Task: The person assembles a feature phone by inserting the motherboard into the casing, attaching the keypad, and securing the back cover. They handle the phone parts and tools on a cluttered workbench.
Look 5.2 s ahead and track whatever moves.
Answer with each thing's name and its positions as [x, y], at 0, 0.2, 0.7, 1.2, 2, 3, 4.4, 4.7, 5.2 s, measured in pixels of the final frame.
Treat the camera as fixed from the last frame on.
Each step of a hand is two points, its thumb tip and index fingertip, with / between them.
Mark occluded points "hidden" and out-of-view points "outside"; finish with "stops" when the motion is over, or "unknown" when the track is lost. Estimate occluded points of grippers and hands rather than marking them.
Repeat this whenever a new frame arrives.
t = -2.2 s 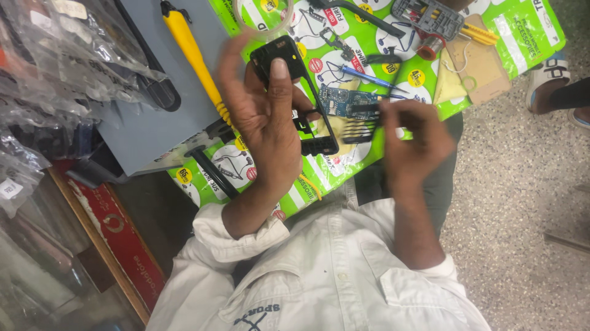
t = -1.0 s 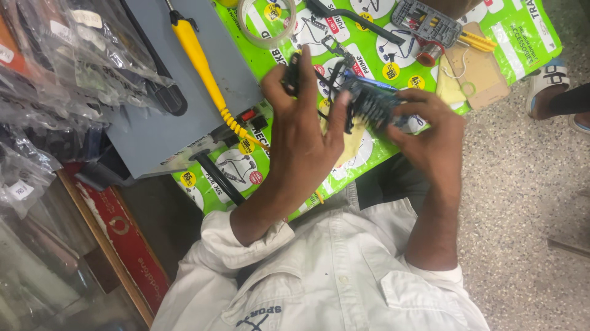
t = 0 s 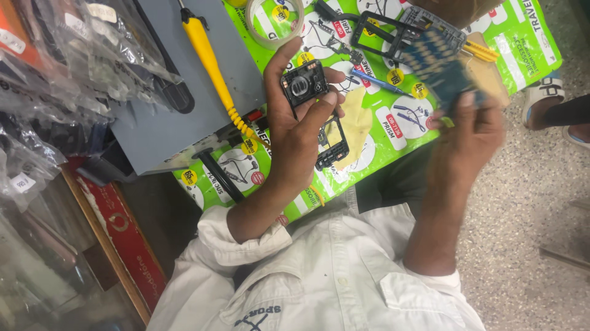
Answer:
black phone rear housing: [315, 114] [321, 116] [330, 120] [331, 120] [334, 130] [352, 133] [337, 147] [336, 151] [333, 157]
blue phone motherboard: [440, 74] [488, 75] [456, 72] [429, 75] [394, 154] [405, 131] [366, 113] [359, 110] [347, 112]
black phone front casing with keypad grid: [392, 42] [392, 42] [392, 42] [392, 42] [379, 111] [402, 133] [370, 114] [363, 111] [348, 113]
left hand: [333, 98]/[298, 47] [337, 98]/[332, 59] [347, 103]/[356, 73] [348, 103]/[358, 74] [374, 135]/[355, 61] [396, 163]/[389, 87] [357, 103]/[351, 52] [368, 110]/[349, 43] [368, 114]/[354, 54]
right hand: [471, 95]/[465, 96] [521, 86]/[511, 85] [487, 77]/[491, 73] [411, 69]/[439, 42] [389, 164]/[378, 138] [388, 160]/[403, 130] [402, 148]/[396, 126] [393, 146]/[387, 125] [392, 146]/[383, 132]

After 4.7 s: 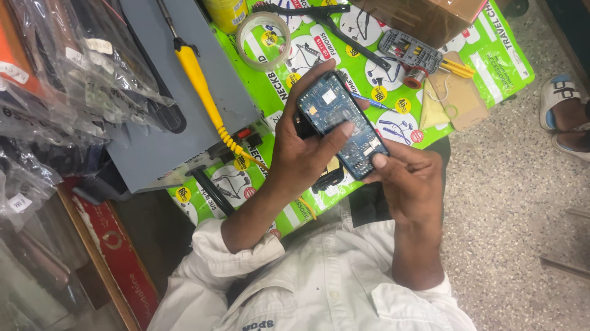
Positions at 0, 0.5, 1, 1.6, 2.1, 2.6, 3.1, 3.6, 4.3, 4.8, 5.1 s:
black phone rear housing: [322, 165] [319, 171] [368, 144] [415, 118] [377, 127] [405, 122] [341, 135] [339, 138] [346, 143] [348, 144] [355, 146]
blue phone motherboard: [343, 126] [332, 129] [308, 128] [306, 122] [300, 125] [322, 127] [342, 140] [342, 141] [342, 143] [346, 145] [357, 151]
black phone front casing with keypad grid: [343, 127] [332, 129] [308, 129] [306, 123] [299, 126] [320, 128] [335, 138] [335, 141] [345, 141] [348, 140] [355, 140]
left hand: [350, 126]/[329, 66] [350, 130]/[335, 75] [323, 120]/[326, 102] [325, 119]/[329, 82] [319, 115]/[316, 79] [326, 109]/[324, 67] [293, 106]/[343, 92] [317, 112]/[352, 98] [310, 108]/[327, 103] [328, 121]/[342, 119] [343, 138]/[353, 125]
right hand: [379, 159]/[372, 139] [377, 159]/[368, 146] [356, 165]/[348, 144] [450, 127]/[419, 95] [361, 155]/[366, 137] [374, 146]/[421, 105] [325, 164]/[360, 115] [325, 169]/[359, 121] [367, 157]/[373, 128] [384, 158]/[383, 137] [389, 157]/[392, 142]

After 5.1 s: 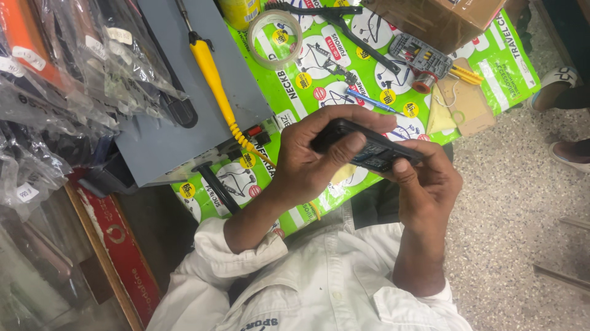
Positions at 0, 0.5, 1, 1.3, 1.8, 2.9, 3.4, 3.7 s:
black phone rear housing: [366, 148] [363, 139] [343, 126] [336, 128] [323, 130] [358, 123] hidden hidden
blue phone motherboard: [368, 153] [364, 141] [344, 130] [329, 116] hidden [356, 121] [365, 72] hidden
black phone front casing with keypad grid: [367, 142] [364, 135] [348, 118] [334, 121] [326, 126] [359, 124] [372, 79] hidden
left hand: [358, 139]/[367, 126] [349, 125]/[352, 105] [332, 118]/[320, 96] [301, 99]/[321, 85] [301, 100]/[312, 89] [301, 94]/[343, 69] [343, 114]/[332, 76] [368, 144]/[371, 140]
right hand: [398, 160]/[401, 145] [385, 159]/[395, 136] [353, 156]/[370, 131] [364, 170]/[355, 142] [340, 153]/[339, 138] [365, 157]/[368, 150] [390, 97]/[411, 78] outside

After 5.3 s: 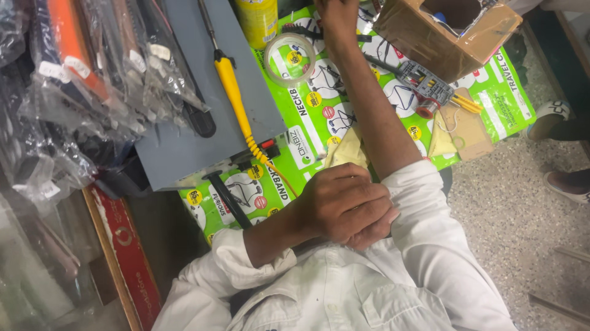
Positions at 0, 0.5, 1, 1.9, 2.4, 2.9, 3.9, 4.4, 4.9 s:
left hand: [389, 207]/[383, 204] [388, 209]/[380, 201] [400, 217]/[385, 211] outside outside outside outside unknown

